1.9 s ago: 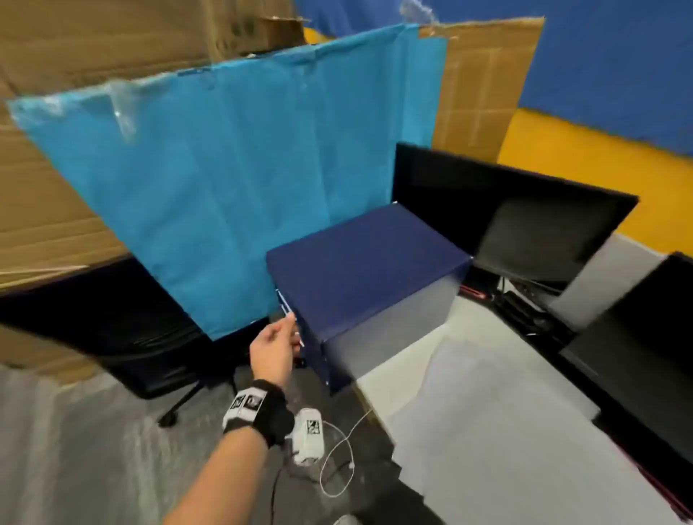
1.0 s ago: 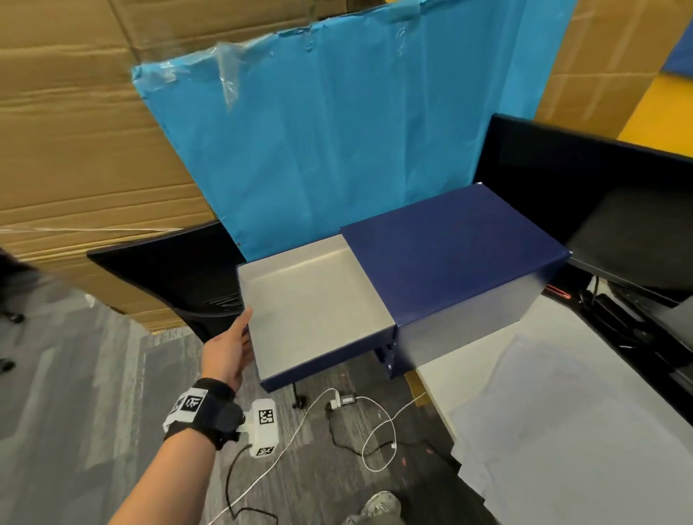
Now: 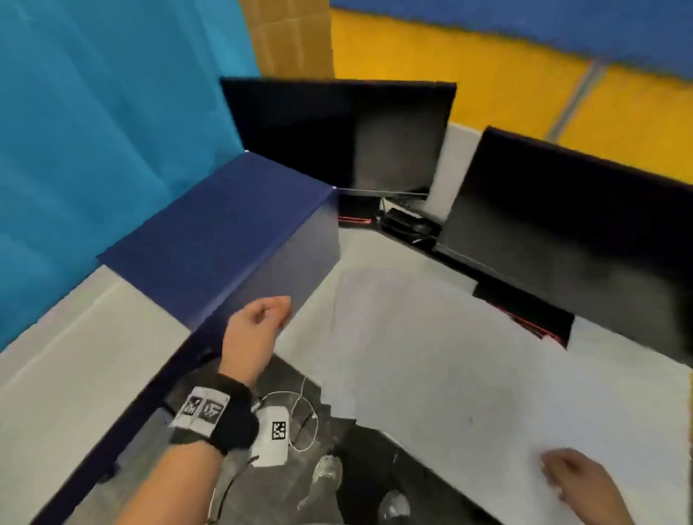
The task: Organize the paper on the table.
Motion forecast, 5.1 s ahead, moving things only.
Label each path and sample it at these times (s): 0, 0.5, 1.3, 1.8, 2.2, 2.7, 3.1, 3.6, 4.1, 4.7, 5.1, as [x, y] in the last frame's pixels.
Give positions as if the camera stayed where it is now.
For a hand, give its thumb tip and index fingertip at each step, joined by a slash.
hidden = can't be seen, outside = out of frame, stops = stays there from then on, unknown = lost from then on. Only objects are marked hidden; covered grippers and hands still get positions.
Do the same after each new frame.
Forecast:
stack of white paper sheets: [476, 395] [472, 390] [450, 378] [444, 377] [438, 370] [439, 371] [445, 374] [436, 340] [444, 376] [440, 370] [434, 370]

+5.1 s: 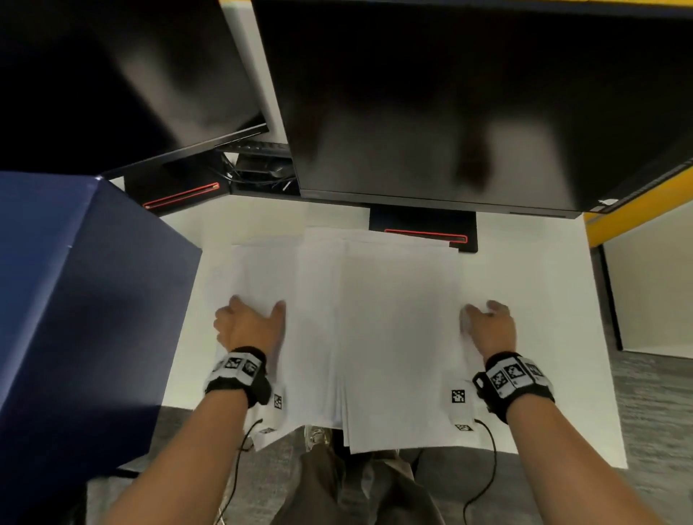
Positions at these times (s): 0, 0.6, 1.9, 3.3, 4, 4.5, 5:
stack of white paper sheets: [357, 338] [356, 340] [355, 346] [348, 348] [336, 349] [322, 350] [323, 346]
left hand: [282, 303]/[239, 302] [312, 321]/[306, 335] [262, 299]/[221, 304] [305, 293]/[300, 297] [260, 278]/[237, 283] [237, 279]/[252, 300] [255, 335]/[259, 345]
right hand: [466, 306]/[488, 304] [438, 330]/[449, 333] [432, 296]/[453, 291] [387, 287]/[411, 281] [405, 279]/[419, 275] [393, 291]/[410, 291] [388, 337]/[395, 348]

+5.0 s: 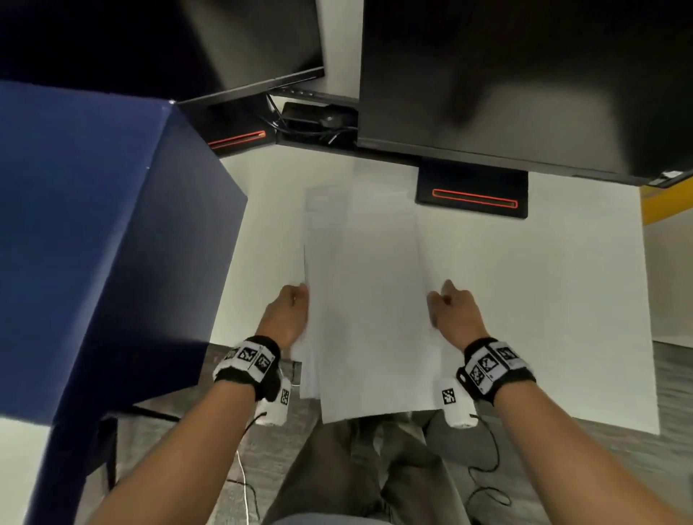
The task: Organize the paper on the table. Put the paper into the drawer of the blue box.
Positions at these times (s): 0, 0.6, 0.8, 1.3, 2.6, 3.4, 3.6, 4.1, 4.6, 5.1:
stack of white paper sheets: [368, 298] [366, 305] [366, 306] [368, 301] [497, 207] [496, 231] [487, 235] [479, 217] [494, 214] [518, 218]
left hand: [304, 281]/[304, 293] [307, 328]/[309, 345] [294, 337]/[295, 340] [339, 262]/[299, 266] [430, 212]/[426, 187] [407, 179]/[399, 169] [408, 167]/[409, 166] [422, 205]/[414, 206] [434, 197]/[423, 170] [440, 206]/[433, 176]
right hand: [434, 293]/[438, 305] [428, 342]/[426, 348] [428, 341]/[432, 352] [392, 275]/[435, 272] [545, 231]/[583, 211] [627, 189]/[604, 186] [596, 167]/[598, 171] [515, 229]/[537, 216] [538, 225]/[575, 204] [575, 228]/[605, 198]

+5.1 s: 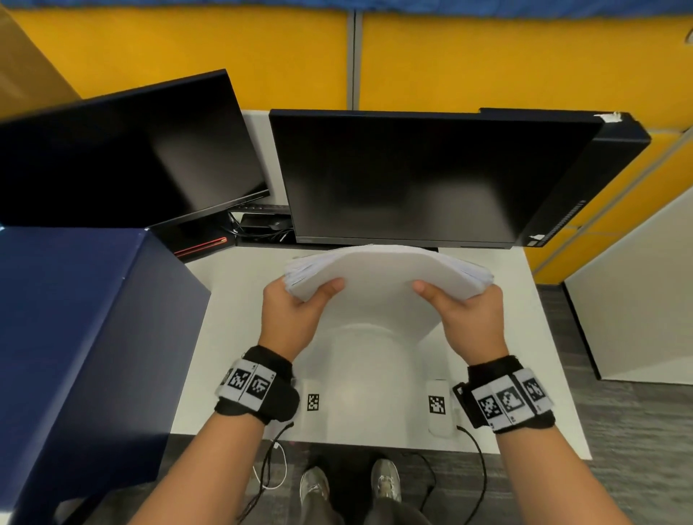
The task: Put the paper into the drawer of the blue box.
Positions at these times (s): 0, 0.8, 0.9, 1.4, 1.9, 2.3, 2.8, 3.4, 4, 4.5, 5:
stack of white paper sheets: [384, 284] [391, 288] [390, 294] [380, 292] [385, 287] [390, 291] [382, 303] [378, 300] [382, 306] stops
left hand: [335, 282]/[327, 262] [363, 294]/[340, 258] [364, 305]/[347, 276] [355, 284]/[341, 282] [318, 294]/[312, 282] [328, 302]/[323, 295] [321, 307]/[319, 302] [314, 295]/[308, 282] [325, 309]/[316, 285] [327, 314]/[322, 300] [324, 305]/[313, 289]
right hand: [419, 286]/[429, 265] [416, 292]/[434, 261] [420, 292]/[431, 274] [418, 284]/[407, 280] [451, 311]/[455, 300] [448, 313]/[457, 305] [442, 316]/[446, 311] [472, 286]/[458, 294] [440, 319]/[452, 295] [437, 324]/[447, 307] [439, 311]/[450, 301]

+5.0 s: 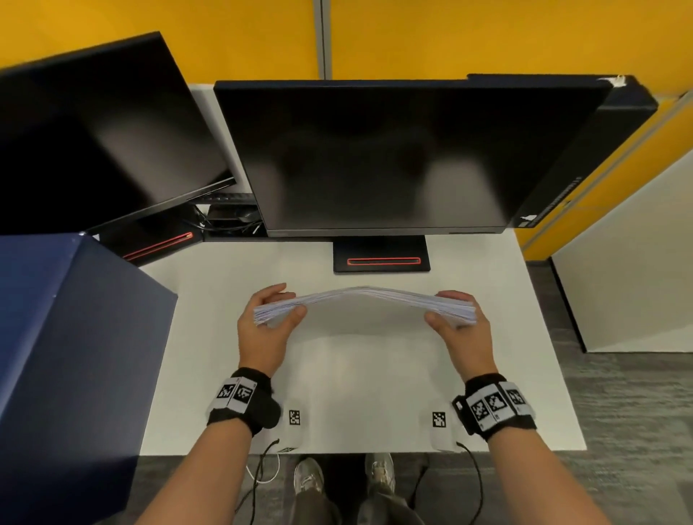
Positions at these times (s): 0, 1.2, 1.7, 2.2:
stack of white paper sheets: [365, 305] [365, 281] [369, 284] [383, 283]
left hand: [300, 310]/[286, 292] [323, 295]/[306, 266] [328, 317]/[322, 311] [308, 321]/[308, 344]
right hand: [427, 311]/[440, 298] [397, 297]/[405, 284] [388, 317]/[392, 313] [412, 316]/[407, 313]

